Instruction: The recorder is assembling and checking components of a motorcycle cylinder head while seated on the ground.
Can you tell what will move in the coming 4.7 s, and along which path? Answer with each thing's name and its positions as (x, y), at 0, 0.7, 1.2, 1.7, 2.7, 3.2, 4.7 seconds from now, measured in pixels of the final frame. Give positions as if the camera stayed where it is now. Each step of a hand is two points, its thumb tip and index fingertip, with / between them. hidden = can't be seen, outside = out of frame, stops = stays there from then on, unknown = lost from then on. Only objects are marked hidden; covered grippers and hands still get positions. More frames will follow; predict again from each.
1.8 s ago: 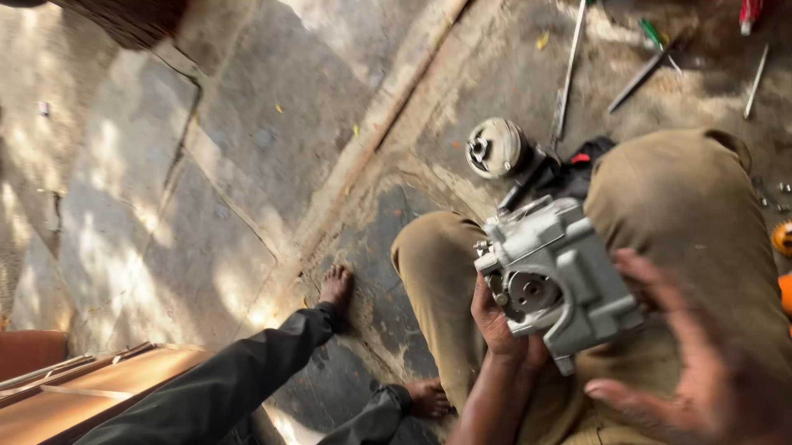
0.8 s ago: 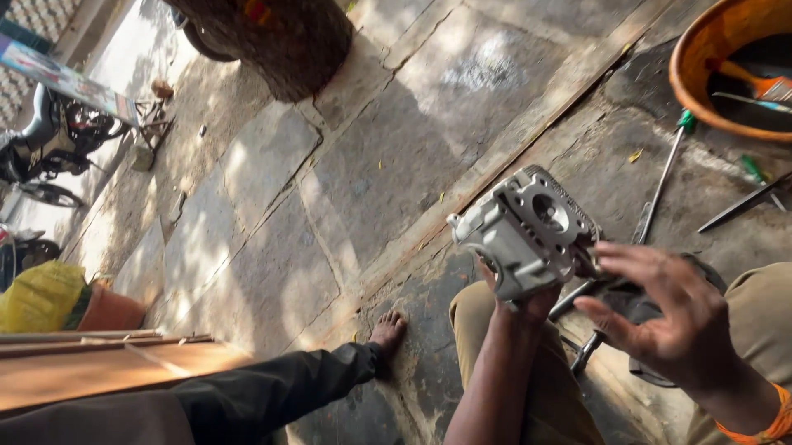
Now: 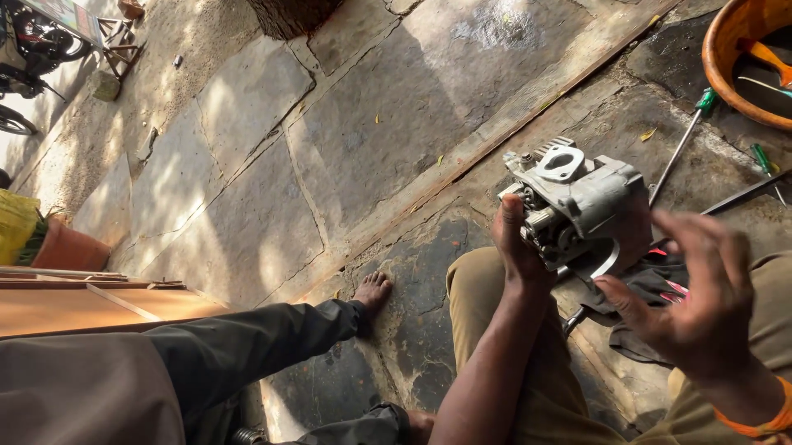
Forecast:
grey metal cylinder head: (574, 210) (570, 198) (573, 199) (573, 199) (578, 199) (574, 197) (626, 228)
left hand: (505, 202)/(541, 193) (513, 204)/(523, 206) (521, 204)/(524, 205) (520, 202)/(526, 200) (532, 201)/(526, 206) (530, 198)/(522, 206) (559, 192)/(588, 196)
right hand: (605, 280)/(664, 215) (572, 252)/(593, 210) (575, 251)/(601, 215) (581, 258)/(591, 212) (587, 256)/(595, 211) (584, 254)/(606, 221) (634, 236)/(671, 173)

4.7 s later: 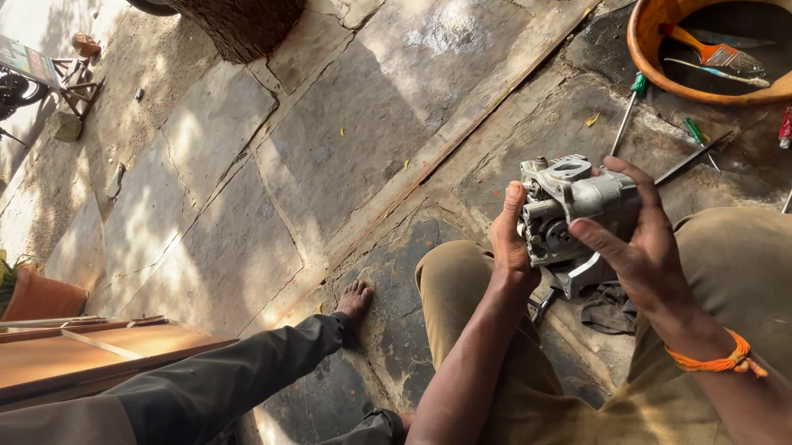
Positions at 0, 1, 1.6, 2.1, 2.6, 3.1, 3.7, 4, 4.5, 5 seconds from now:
grey metal cylinder head: (575, 220) (586, 206) (576, 210) (578, 214) (576, 217) (581, 216) (577, 216) (575, 215) (582, 221) (575, 218)
left hand: (511, 192)/(543, 191) (576, 241)/(569, 195) (584, 240)/(551, 216) (579, 246)/(560, 214) (587, 239)/(550, 223) (585, 244)/(567, 213) (586, 240)/(551, 225) (582, 234)/(544, 222) (582, 248)/(561, 220) (578, 234)/(544, 225)
right hand: (579, 228)/(607, 164) (596, 222)/(613, 163) (587, 233)/(599, 180) (589, 233)/(601, 182) (589, 234)/(599, 186) (588, 234)/(603, 183) (590, 236)/(600, 188) (582, 236)/(593, 191) (588, 236)/(599, 191) (580, 238)/(592, 193)

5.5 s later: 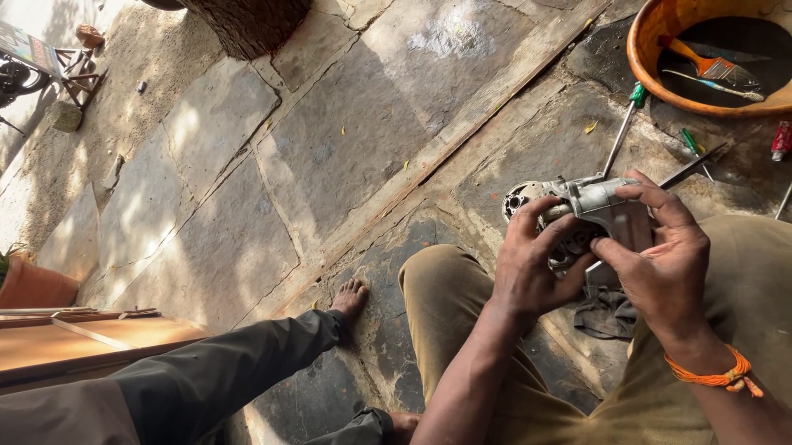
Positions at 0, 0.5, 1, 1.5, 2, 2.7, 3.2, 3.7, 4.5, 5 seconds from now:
grey metal cylinder head: (593, 225) (596, 222) (596, 219) (597, 224) (595, 226) (582, 244) (581, 247) (567, 234) (543, 230) (546, 233)
left hand: (592, 259)/(574, 214) (592, 255)/(566, 221) (599, 248)/(561, 230) (607, 255)/(563, 212) (565, 241)/(534, 203) (502, 210)/(519, 205) (541, 229)/(530, 227) (537, 219)/(503, 224) (497, 224)/(542, 219) (504, 229)/(541, 218)
right hand: (600, 242)/(619, 190) (603, 241)/(624, 190) (599, 242)/(620, 193) (608, 240)/(630, 190) (614, 242)/(640, 191) (628, 253)/(652, 192) (625, 224)/(632, 193) (628, 219)/(634, 216) (576, 252)/(604, 235) (595, 260)/(605, 229)

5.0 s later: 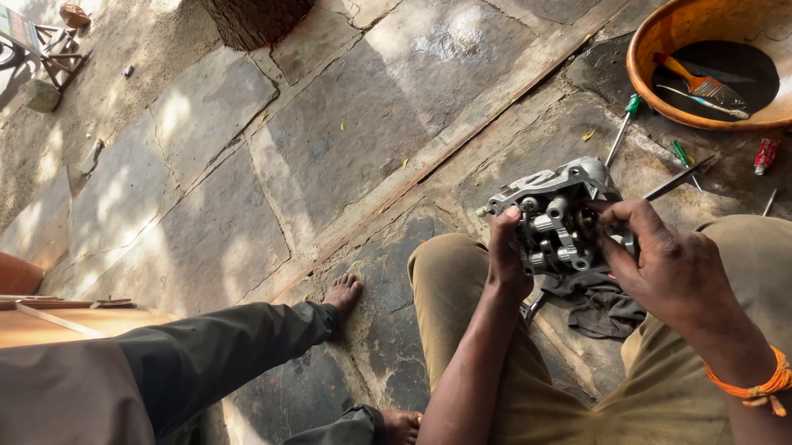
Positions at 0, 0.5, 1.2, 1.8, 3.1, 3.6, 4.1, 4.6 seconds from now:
grey metal cylinder head: (554, 220) (575, 224) (586, 229) (576, 229) (609, 251) (603, 249) stops
left hand: (515, 215)/(547, 208) (540, 207)/(519, 222) (543, 211)/(561, 234) (529, 213)/(568, 209) (591, 221)/(544, 222) (579, 220)/(550, 221) (576, 222)/(549, 220) (567, 218)/(543, 224)
right hand: (601, 246)/(612, 216) (620, 226)/(615, 206) (619, 249)/(624, 205) (620, 266)/(605, 220) (658, 275)/(662, 242) (647, 281)/(648, 242) (651, 281)/(650, 242) (646, 270)/(645, 234)

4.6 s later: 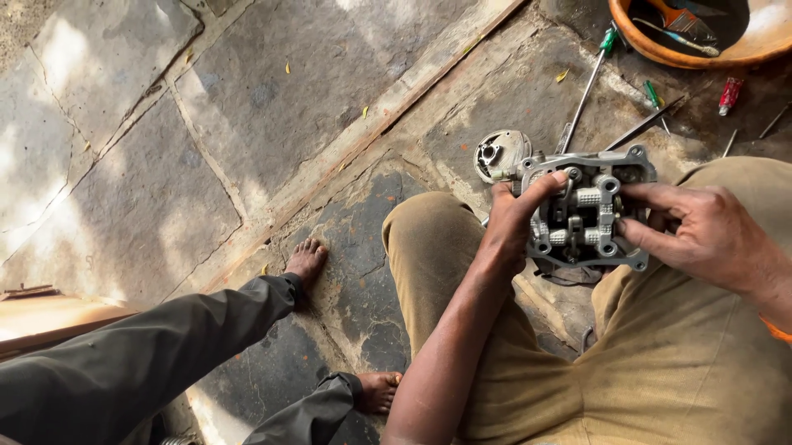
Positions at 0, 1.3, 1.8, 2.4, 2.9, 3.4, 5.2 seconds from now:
grey metal cylinder head: (587, 208) (588, 218) (587, 223) (578, 221) (599, 235) (588, 237) (577, 239)
left hand: (555, 179)/(521, 185) (533, 181)/(567, 181) (517, 158)/(546, 199) (501, 170)/(525, 170) (529, 229)/(535, 181) (541, 246)/(537, 182) (563, 290)/(530, 229)
right hand: (629, 231)/(629, 193) (667, 163)/(604, 169) (672, 183)/(612, 171) (663, 199)/(606, 183) (700, 205)/(612, 190) (678, 213)/(602, 199) (652, 313)/(647, 282)

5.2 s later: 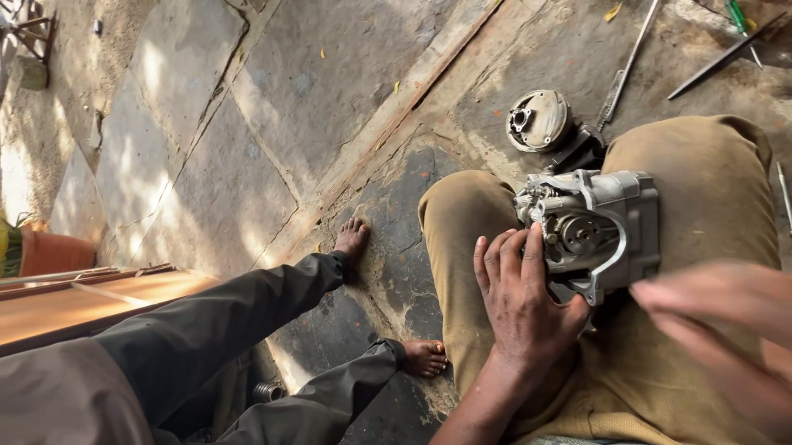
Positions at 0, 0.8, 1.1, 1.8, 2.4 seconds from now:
grey metal cylinder head: (589, 230) (590, 208) (596, 197) stops
left hand: (578, 286)/(533, 224) (610, 251)/(544, 200) (640, 238)/(553, 188) (636, 238)/(550, 188) (619, 233)/(549, 186)
right hand: (657, 322)/(651, 287) (619, 262)/(662, 229) (646, 242)/(689, 209) (652, 230)/(693, 206) (642, 224)/(683, 211)

